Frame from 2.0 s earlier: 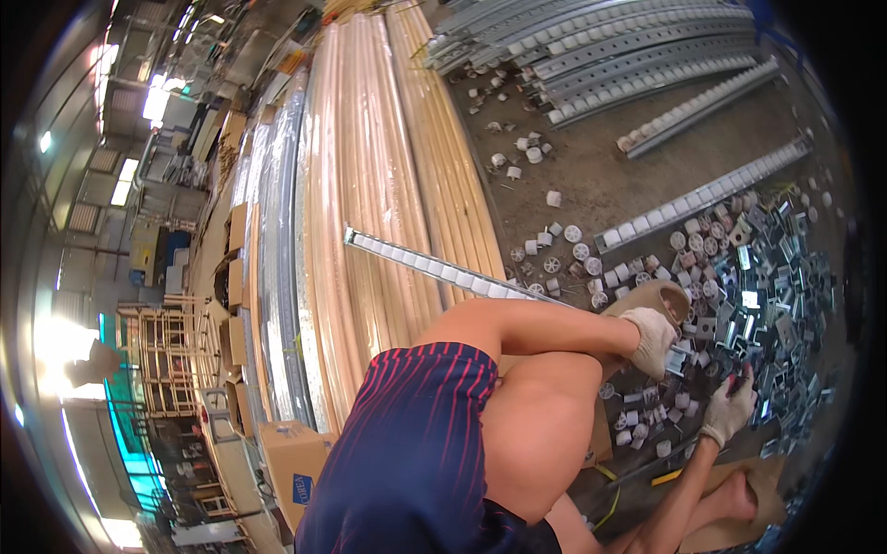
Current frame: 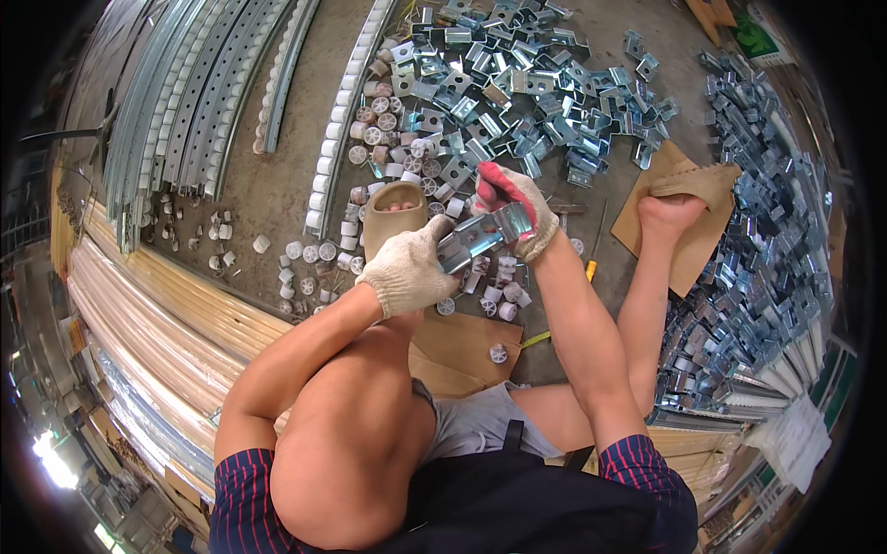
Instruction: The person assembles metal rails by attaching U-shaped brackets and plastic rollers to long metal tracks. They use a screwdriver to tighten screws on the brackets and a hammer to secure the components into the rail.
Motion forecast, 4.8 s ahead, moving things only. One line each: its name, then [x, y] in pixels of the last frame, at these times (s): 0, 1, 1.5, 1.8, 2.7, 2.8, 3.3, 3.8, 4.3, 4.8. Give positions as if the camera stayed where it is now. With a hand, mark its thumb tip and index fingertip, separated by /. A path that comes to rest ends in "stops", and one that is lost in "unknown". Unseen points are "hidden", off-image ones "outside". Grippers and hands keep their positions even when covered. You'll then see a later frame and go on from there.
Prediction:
metal rail with white rollers: [455, 252] [469, 257] [466, 262] [446, 259] [384, 282] [378, 286] [372, 284] [353, 316] [434, 326] [768, 129]
U-shaped metal bracket: [513, 222] [492, 223] [476, 234] [462, 223] [470, 206] [460, 210] [467, 210] [461, 216] [513, 221] hidden
metal-handled hammer: [563, 222] [563, 222] [563, 222] [560, 215] [560, 261] [514, 249] [573, 214] [532, 238] [538, 250] [538, 250]
left hand: [455, 280]/[446, 238] [453, 284]/[442, 240] [447, 281]/[437, 238] [446, 277]/[427, 231] [442, 268]/[426, 209] [439, 267]/[423, 204] [458, 261]/[438, 207] [380, 310]/[362, 263] [351, 345]/[380, 304] [428, 307]/[484, 337]
right hand: [485, 165]/[489, 187] [459, 169]/[461, 194] [454, 168]/[449, 200] [547, 219]/[550, 220] [566, 290]/[564, 252] [559, 293]/[552, 257] [582, 281]/[582, 244] [540, 293]/[556, 262] [438, 239]/[434, 226] [525, 346]/[534, 312]

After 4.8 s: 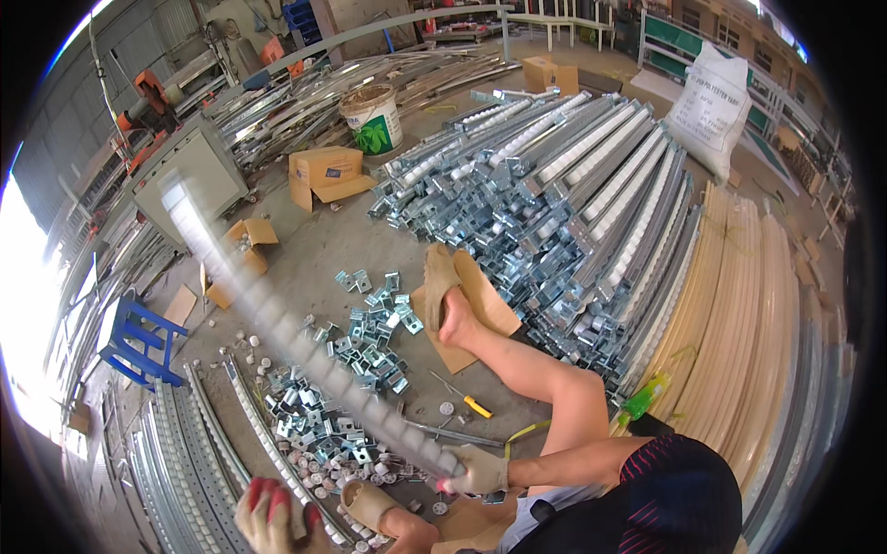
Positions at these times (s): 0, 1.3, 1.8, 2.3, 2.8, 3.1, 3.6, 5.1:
metal rail with white rollers: [302, 349] [587, 239] [653, 285] [643, 226] [640, 223] [636, 216] [636, 216] hidden
metal rail with white rollers: [270, 450] [270, 450] [270, 450] [270, 450] [270, 450] [270, 450] [270, 450] [272, 470]
left hand: [296, 503]/[270, 492] [334, 531]/[310, 535] [338, 528]/[322, 528] [356, 503]/[334, 501] [360, 500]/[335, 497] [359, 502]/[334, 499] [360, 504]/[332, 502] [354, 534]/[342, 542]
right hand: [443, 484]/[433, 467] [571, 223]/[580, 219] [656, 307]/[667, 306] [621, 259]/[637, 251] [624, 266]/[642, 262] [615, 271]/[636, 259] [504, 184]/[531, 147] [496, 334]/[493, 305]

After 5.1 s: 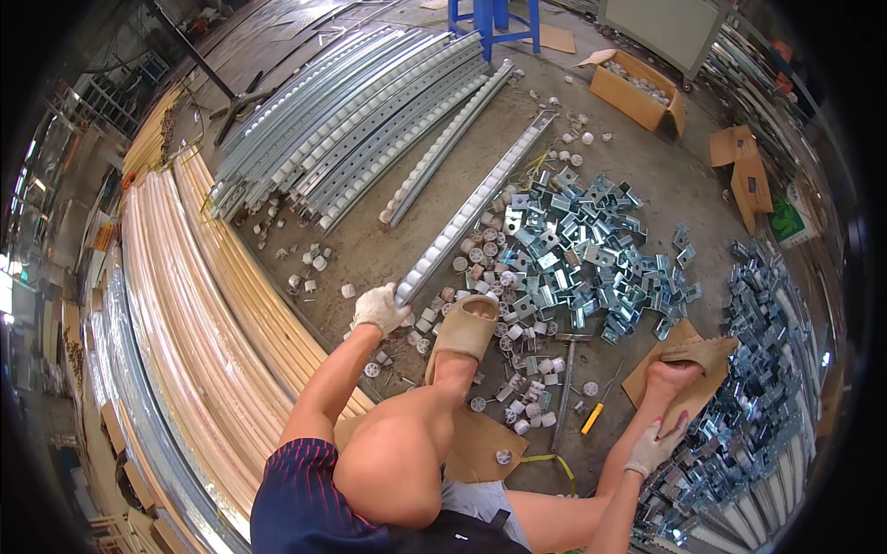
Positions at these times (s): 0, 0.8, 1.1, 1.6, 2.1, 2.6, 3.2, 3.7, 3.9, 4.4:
metal-handled hammer: [567, 388] [566, 378] [568, 381] [577, 374] [380, 149] [356, 110] [405, 213] [325, 110] [320, 87] [351, 104]
metal rail with white rollers: [475, 205] [470, 198] [478, 196] [443, 215] stops
metal rail with white rollers: hidden hidden hidden hidden hidden [356, 116] [396, 183] [310, 169] stops
metal rail with white rollers: hidden hidden hidden hidden hidden [346, 115] [431, 154] [371, 182] stops
left hand: [413, 308]/[395, 294] [407, 295]/[393, 278] [415, 293]/[403, 274] [290, 314]/[271, 303] [270, 337]/[251, 335] [273, 339]/[252, 336] [274, 337]/[254, 337] [272, 341]/[252, 338] [277, 338]/[256, 336] [272, 344]/[252, 340]
right hand: [662, 423]/[687, 414] [560, 428]/[581, 410] [542, 434]/[565, 419] [569, 417]/[569, 413] [412, 177]/[412, 190] [375, 121]/[375, 134] [426, 247]/[420, 255] [344, 138]/[347, 149] [329, 100]/[337, 105] [361, 121]/[365, 111]

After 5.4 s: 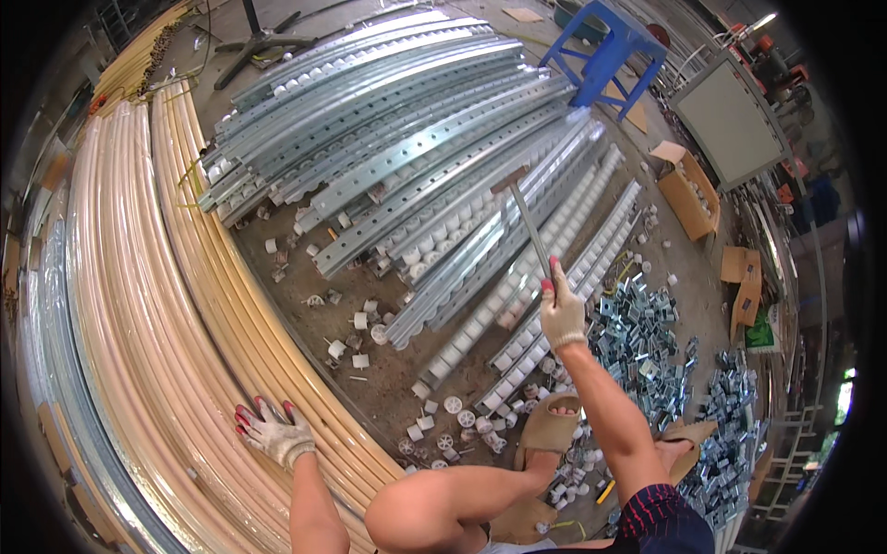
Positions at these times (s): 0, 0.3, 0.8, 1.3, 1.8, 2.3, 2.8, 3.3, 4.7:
metal-handled hammer: [531, 229] [488, 113] [528, 180] [493, 151] [489, 133] [523, 216] [484, 155] [533, 255] [633, 460]
perforated metal roller rail: [492, 242] [495, 285] [495, 285] [495, 285] [495, 285] [495, 285] [495, 285] hidden hidden
perforated metal roller rail: [443, 177] [443, 177] [447, 197] [490, 262] [490, 262] [490, 262] [490, 262] hidden hidden
perforated metal roller rail: [423, 141] [423, 141] [420, 166] [433, 191] [433, 191] [455, 236] [488, 259] stops
metal rail with white rollers: hidden hidden hidden [465, 141] [460, 148] [414, 168] [414, 168] [479, 239] [487, 242]
left hand: [287, 406]/[258, 399] [286, 408]/[257, 401] [281, 408]/[253, 399] [281, 408]/[254, 401] [279, 411]/[252, 401] [281, 409]/[254, 400] [278, 409]/[252, 402] [281, 405]/[254, 398] [358, 408]/[333, 393]
right hand: [545, 279]/[555, 251] [508, 159]/[511, 136] [545, 229]/[549, 201] [514, 200]/[515, 176] [512, 174]/[509, 159] [542, 254]/[539, 239] [505, 188]/[501, 178] [553, 310]/[552, 290] [611, 490]/[612, 487]

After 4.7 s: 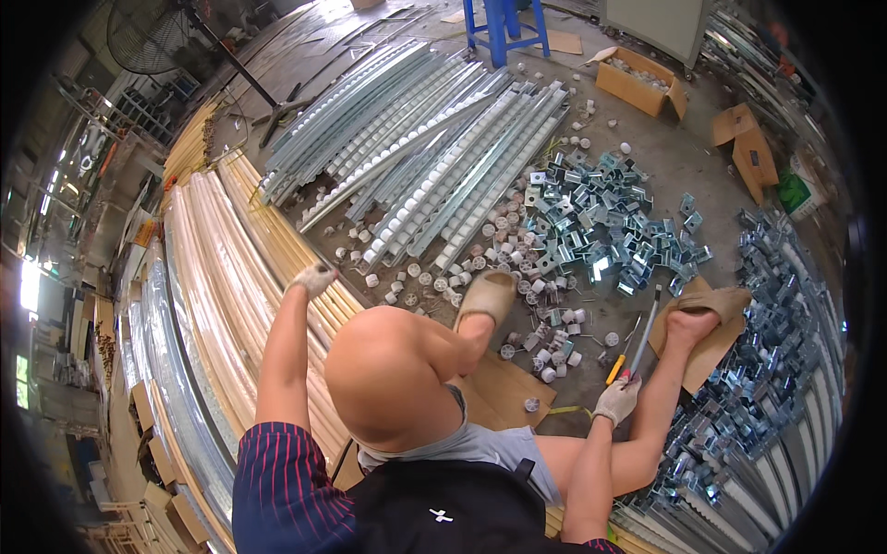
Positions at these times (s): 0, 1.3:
metal rail with white rollers: [395, 155] [460, 243]
left hand: [340, 272]/[332, 273] [349, 317]/[346, 302]
right hand: [629, 373]/[634, 373] [599, 358]/[615, 350]

